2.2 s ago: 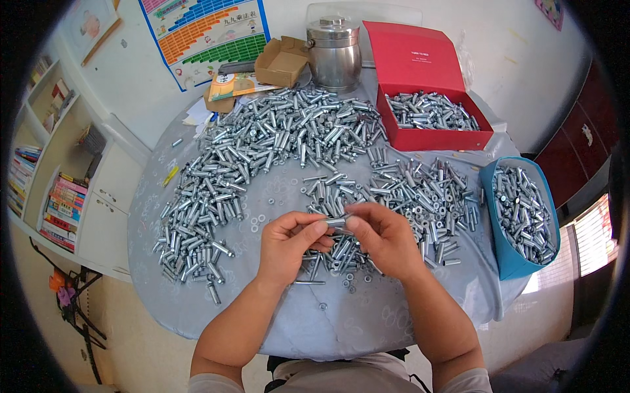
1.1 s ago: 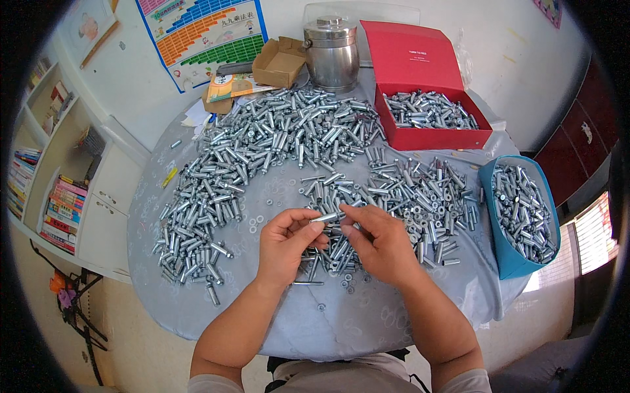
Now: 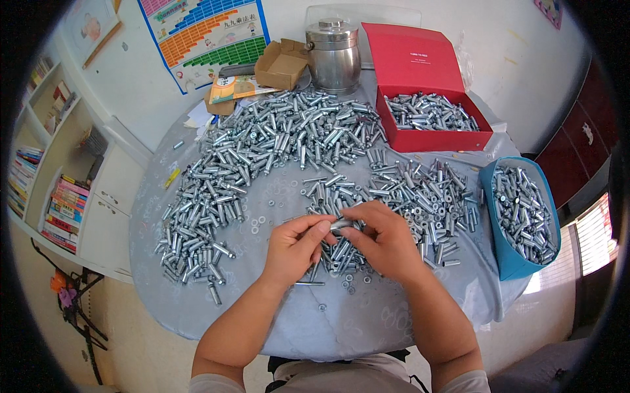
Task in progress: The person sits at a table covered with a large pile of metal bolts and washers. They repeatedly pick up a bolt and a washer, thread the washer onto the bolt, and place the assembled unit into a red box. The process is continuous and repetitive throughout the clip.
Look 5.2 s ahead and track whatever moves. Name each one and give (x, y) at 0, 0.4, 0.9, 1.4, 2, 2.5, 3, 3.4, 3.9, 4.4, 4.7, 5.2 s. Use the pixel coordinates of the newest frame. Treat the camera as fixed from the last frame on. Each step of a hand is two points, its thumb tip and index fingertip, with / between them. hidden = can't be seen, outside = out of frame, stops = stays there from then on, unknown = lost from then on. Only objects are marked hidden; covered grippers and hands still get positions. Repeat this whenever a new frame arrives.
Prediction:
silver expansion bolt: hidden hidden hidden (323, 205) (340, 225) (339, 222) (338, 223) (340, 222) (340, 222) (338, 221) (336, 220) (331, 218)
left hand: (323, 223)/(331, 217) (320, 226)/(314, 213) (234, 194)/(238, 187) (314, 204)/(312, 187) (329, 229)/(335, 216) (319, 221)/(327, 217) (320, 222)/(327, 217) (321, 221)/(327, 217) (320, 221)/(329, 219) (319, 220)/(327, 216) (316, 219)/(324, 215) (310, 215)/(318, 214)
right hand: (351, 231)/(349, 219) (367, 213)/(370, 201) (360, 218)/(362, 206) (360, 213)/(354, 218) (355, 217)/(356, 235) (349, 226)/(350, 216) (349, 232)/(350, 218) (349, 227)/(349, 210) (350, 227)/(350, 213) (350, 224)/(351, 214) (350, 224)/(349, 214) (361, 220)/(359, 203)

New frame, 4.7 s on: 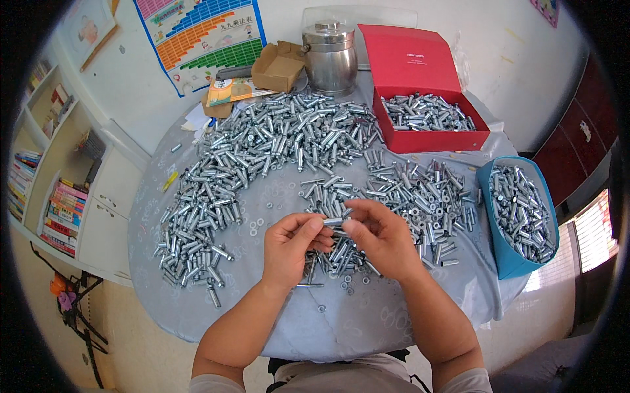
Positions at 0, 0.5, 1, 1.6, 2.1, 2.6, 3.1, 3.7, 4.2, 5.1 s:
silver expansion bolt: hidden hidden hidden hidden (293, 153) (340, 209) (341, 222) (338, 223) stops
left hand: (314, 220)/(322, 217) (308, 217)/(316, 216) (323, 223)/(326, 222) (318, 215)/(312, 212) (293, 166)/(290, 151) (328, 208)/(335, 198) (324, 223)/(329, 218) (318, 221)/(326, 220) stops
right hand: (348, 225)/(347, 215) (359, 221)/(357, 204) (347, 232)/(347, 213) (370, 215)/(375, 202) (367, 213)/(369, 201) (359, 211)/(358, 220) (354, 219)/(353, 222) (348, 233)/(350, 218) (348, 231)/(347, 220) (351, 228)/(351, 217)

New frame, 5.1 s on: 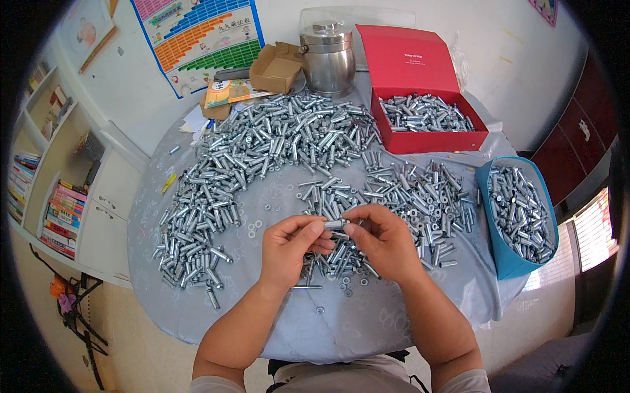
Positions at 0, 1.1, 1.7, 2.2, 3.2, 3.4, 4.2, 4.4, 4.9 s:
left hand: (314, 222)/(322, 220) (309, 219)/(315, 218) (320, 226)/(323, 218) (323, 232)/(327, 223) (320, 231)/(322, 217) (320, 233)/(325, 222) (323, 231)/(327, 222) (326, 233)/(328, 221) (320, 231)/(324, 224)
right hand: (348, 229)/(349, 218) (357, 225)/(351, 208) (352, 226)/(348, 214) (354, 224)/(356, 228) (357, 218)/(356, 227) (352, 222)/(357, 227) (352, 219)/(354, 230) (352, 217)/(347, 220) (371, 208)/(372, 202)

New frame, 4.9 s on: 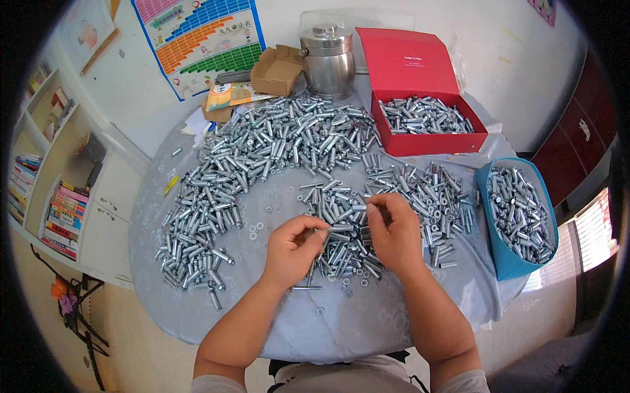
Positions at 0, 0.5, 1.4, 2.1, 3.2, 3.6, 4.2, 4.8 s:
silver expansion bolt: hidden (300, 165) (345, 216) (341, 219) (340, 220) (342, 221) (338, 218) (332, 225)
left hand: (321, 233)/(325, 226) (301, 173)/(306, 162) (334, 219)/(339, 206) (323, 220)/(330, 214) (323, 222)/(330, 215) (323, 220)/(331, 217) (322, 218)/(328, 212) (312, 212)/(319, 235)
right hand: (371, 210)/(372, 204) (375, 211)/(378, 201) (363, 209)/(361, 218) (357, 219)/(357, 213) (353, 225)/(352, 216) (355, 228)/(353, 215) (356, 227)/(356, 216) (353, 232)/(350, 216)

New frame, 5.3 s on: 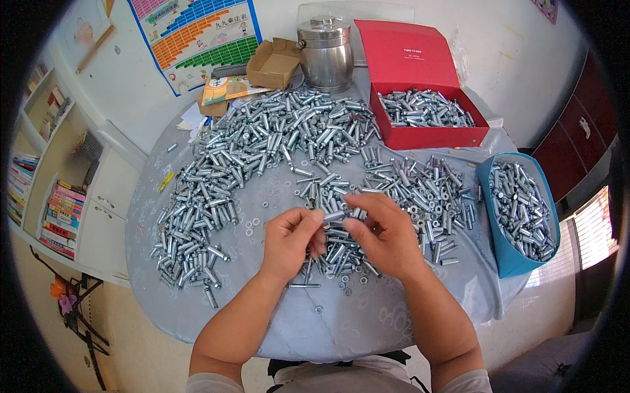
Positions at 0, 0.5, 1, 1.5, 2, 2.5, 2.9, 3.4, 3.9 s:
silver expansion bolt: (302, 172) (302, 172) (304, 168) (312, 179) (323, 194) (338, 214) stops
left hand: (317, 213)/(322, 226) (317, 216)/(318, 214) (291, 176)/(303, 168) (310, 194)/(312, 187) (351, 266)/(363, 256) (340, 227)/(340, 211) (325, 223)/(329, 211) (318, 220)/(326, 211) (318, 220)/(327, 211)
right hand: (352, 225)/(350, 205) (368, 212)/(372, 202) (369, 207)/(373, 199) (368, 204)/(370, 201) (382, 191)/(381, 193) (370, 199)/(367, 204) (354, 214)/(354, 222) (355, 215)/(352, 208) (352, 220)/(351, 208)

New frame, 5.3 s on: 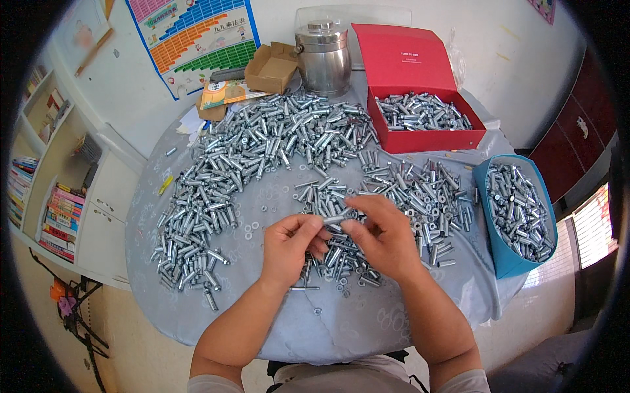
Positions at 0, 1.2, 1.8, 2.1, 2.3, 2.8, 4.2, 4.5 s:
silver expansion bolt: hidden hidden (308, 180) (333, 205) (337, 218) (335, 223) stops
left hand: (314, 218)/(322, 224) (313, 178)/(323, 171) (307, 186)/(306, 175) (324, 206)/(328, 195) (327, 223)/(328, 211) (319, 225)/(322, 220) (316, 222)/(321, 220) (313, 220)/(319, 220)
right hand: (352, 226)/(350, 212) (367, 211)/(369, 201) (361, 214)/(362, 206) (358, 209)/(353, 217) (355, 212)/(350, 226) (350, 221)/(349, 214) (348, 224)/(348, 215) (347, 226)/(346, 216)

